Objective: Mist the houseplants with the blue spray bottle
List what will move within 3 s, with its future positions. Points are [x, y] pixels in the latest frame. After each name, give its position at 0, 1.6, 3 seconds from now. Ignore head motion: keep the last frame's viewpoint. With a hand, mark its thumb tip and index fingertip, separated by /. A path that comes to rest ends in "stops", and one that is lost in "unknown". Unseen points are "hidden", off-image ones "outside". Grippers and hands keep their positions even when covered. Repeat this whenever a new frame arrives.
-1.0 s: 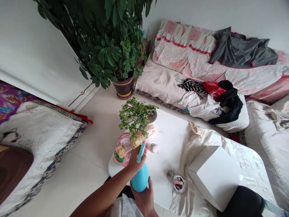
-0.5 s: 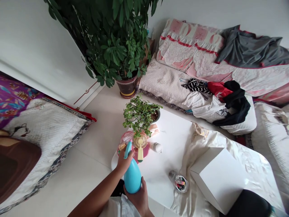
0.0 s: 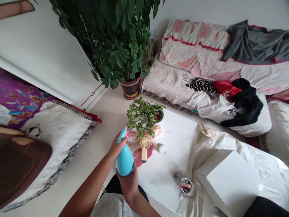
blue spray bottle: [124, 157] outside hidden
left hand: [127, 137]/[129, 133] outside unknown

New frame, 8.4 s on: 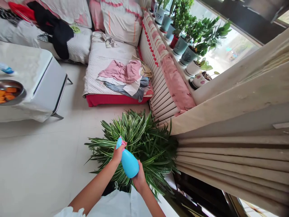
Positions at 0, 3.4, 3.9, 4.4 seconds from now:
blue spray bottle: [128, 160] [110, 121] [102, 139] [77, 215]
left hand: [125, 144]/[126, 141] [110, 117]/[110, 121] [81, 146]/[86, 137] outside/[90, 195]
right hand: [139, 159]/[132, 159] [117, 115]/[120, 115] [100, 134]/[104, 129] outside/[84, 190]

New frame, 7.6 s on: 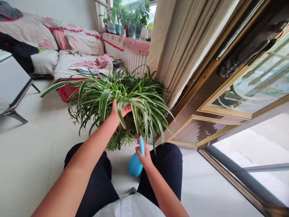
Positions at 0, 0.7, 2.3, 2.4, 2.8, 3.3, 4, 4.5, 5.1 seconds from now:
blue spray bottle: [137, 162] [141, 134] hidden [166, 119] [161, 119] [161, 112] [167, 111] [165, 113] [158, 115]
right hand: [136, 147]/[137, 139] [142, 123]/[141, 116] unknown

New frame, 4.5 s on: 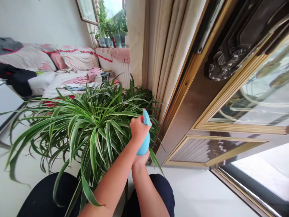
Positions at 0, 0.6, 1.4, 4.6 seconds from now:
blue spray bottle: [144, 138] [135, 140] [122, 160] outside
left hand: [148, 121]/[146, 122] [132, 123]/[129, 120] [111, 148]/[108, 143] outside

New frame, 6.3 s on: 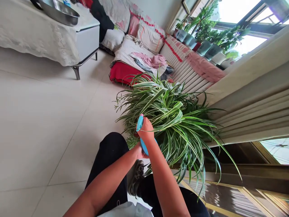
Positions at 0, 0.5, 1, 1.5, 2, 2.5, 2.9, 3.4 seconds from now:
blue spray bottle: [143, 139] [153, 139] [163, 132] [156, 131] [121, 112] [121, 111] [123, 109] [120, 109]
left hand: [147, 139]/[152, 146] [144, 136]/[149, 142] [151, 135]/[159, 135] [147, 132]/[154, 132] [117, 108]/[119, 109] [120, 103]/[121, 100] [126, 106]/[127, 105] [124, 97]/[122, 95]
right hand: [140, 125]/[141, 122] [160, 123]/[159, 122] [174, 116]/[173, 110] [161, 116]/[163, 107] [123, 97]/[130, 95] [127, 97]/[135, 99] [119, 104]/[128, 95] [115, 119]/[119, 111]

